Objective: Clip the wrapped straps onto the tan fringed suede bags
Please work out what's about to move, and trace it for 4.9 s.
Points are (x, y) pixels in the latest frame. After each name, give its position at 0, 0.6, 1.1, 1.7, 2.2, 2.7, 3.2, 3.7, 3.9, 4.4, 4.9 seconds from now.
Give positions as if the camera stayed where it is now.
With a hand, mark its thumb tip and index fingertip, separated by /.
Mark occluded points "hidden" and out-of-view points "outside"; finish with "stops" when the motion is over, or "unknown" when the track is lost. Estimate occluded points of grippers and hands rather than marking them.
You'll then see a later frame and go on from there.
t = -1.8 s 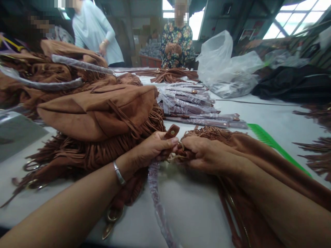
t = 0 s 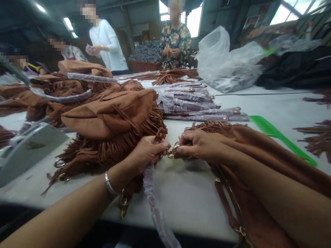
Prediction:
tan fringed suede bag: (259, 165) (260, 164) (265, 166) (254, 161) (254, 157) (255, 159) (274, 185) (258, 168) (258, 167) (262, 170) (264, 168)
plastic-wrapped strap: (156, 214) (160, 211) (170, 211) (170, 199) (160, 202) (162, 204) (159, 217) (164, 208) (163, 211) (164, 213) (165, 215)
left hand: (172, 141)/(168, 146) (179, 146)/(174, 146) (190, 136)/(182, 140) (183, 139)/(175, 140) (173, 130)/(172, 142) (181, 136)/(172, 143) (176, 138)/(168, 145) (176, 140)/(169, 144) (172, 139)/(168, 144) stops
right hand: (177, 150)/(181, 150) (178, 143)/(183, 145) (185, 147)/(187, 139) (183, 146)/(185, 146) (175, 147)/(181, 143) (174, 150)/(182, 144) (171, 149)/(179, 145) (169, 148)/(177, 144) stops

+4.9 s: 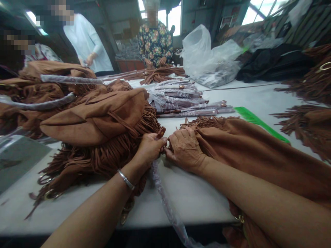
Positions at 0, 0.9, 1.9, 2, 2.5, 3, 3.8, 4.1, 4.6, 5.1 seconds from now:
tan fringed suede bag: (253, 153) (255, 153) (254, 156) (254, 157) (253, 156) (257, 157) (265, 158) (256, 155) stops
plastic-wrapped strap: (171, 212) (165, 223) (172, 223) (172, 225) (171, 221) (174, 216) (173, 227) (163, 227) (177, 216) (167, 229)
left hand: (169, 137)/(164, 144) (167, 144)/(165, 153) (167, 149)/(159, 155) (168, 149)/(160, 155) (166, 147)/(160, 154) (171, 145)/(164, 152) (173, 143)/(165, 152) (171, 148)/(166, 158) (178, 148)/(168, 153) (169, 149)/(166, 153)
right hand: (166, 147)/(171, 141) (168, 145)/(173, 140) (169, 146)/(173, 141) (169, 146)/(173, 141) (170, 146)/(173, 144) (176, 144)/(180, 142) (179, 143)/(177, 141) (176, 149)/(175, 147) (179, 153)/(181, 141) (182, 148)/(182, 145)

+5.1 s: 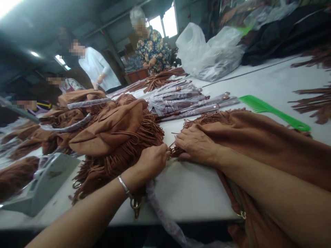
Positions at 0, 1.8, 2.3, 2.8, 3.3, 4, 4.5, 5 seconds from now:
tan fringed suede bag: (256, 146) hidden (72, 101) stops
plastic-wrapped strap: (168, 224) hidden (85, 103) stops
plastic-wrapped strap: hidden (186, 109) (185, 114) (176, 99) (165, 77) (155, 150) (123, 247) outside
right hand: (180, 149)/(180, 145) (224, 82)/(228, 90) (193, 116)/(195, 115) unknown

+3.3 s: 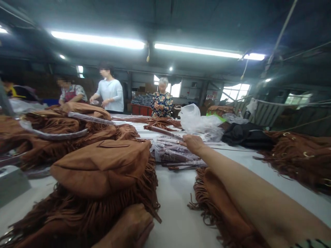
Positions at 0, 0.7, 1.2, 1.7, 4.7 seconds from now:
plastic-wrapped strap: (178, 138) (171, 218) outside outside (210, 205)
tan fringed suede bag: (103, 167) (103, 167) (103, 167) (103, 167) (158, 223)
left hand: (152, 221)/(149, 230) (149, 176)/(157, 183) (138, 225)/(139, 247) outside (155, 157)/(154, 161)
right hand: (185, 140)/(186, 141) outside/(186, 221) outside (136, 235)/outside (166, 153)/(167, 163)

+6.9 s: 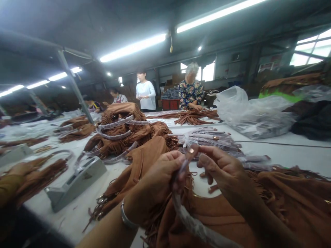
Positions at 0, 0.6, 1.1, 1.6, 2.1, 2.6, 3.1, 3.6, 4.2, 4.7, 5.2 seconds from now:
plastic-wrapped strap: (186, 217) (173, 224) (155, 208) (141, 174) (148, 176) (123, 197) (133, 216) (141, 225) outside outside outside
tan fringed suede bag: (212, 220) (212, 220) (212, 220) (212, 220) (185, 205) (147, 221) (160, 232) (187, 237) outside outside (204, 234)
left hand: (187, 157)/(185, 166) (206, 168)/(200, 177) (192, 167)/(185, 181) (167, 151)/(163, 159) (167, 146)/(167, 154) (152, 147)/(155, 154) (165, 167)/(162, 171) (166, 173)/(164, 180) (160, 187)/(160, 192) (162, 195)/(162, 196) (166, 199)/(167, 198)
right hand: (199, 157)/(193, 151) (196, 163)/(190, 164) unknown

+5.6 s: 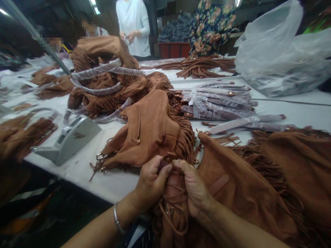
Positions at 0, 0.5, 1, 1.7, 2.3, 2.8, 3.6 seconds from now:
plastic-wrapped strap: (140, 231) (128, 229) (140, 237) (136, 231) (138, 241) outside (153, 176)
tan fringed suede bag: (217, 196) (214, 201) (216, 204) (212, 200) (215, 204) (219, 208) (215, 209)
left hand: (169, 166)/(170, 166) (166, 173)/(166, 175) (165, 173)/(162, 177) (160, 168)/(158, 174) (167, 175)/(165, 175) (168, 178)/(166, 180) (165, 179)/(163, 178)
right hand: (173, 161)/(172, 164) (168, 166)/(171, 175) (172, 165)/(175, 176) (169, 164)/(167, 172) (171, 167)/(165, 172) (173, 170)/(164, 176) (170, 172)/(158, 175)

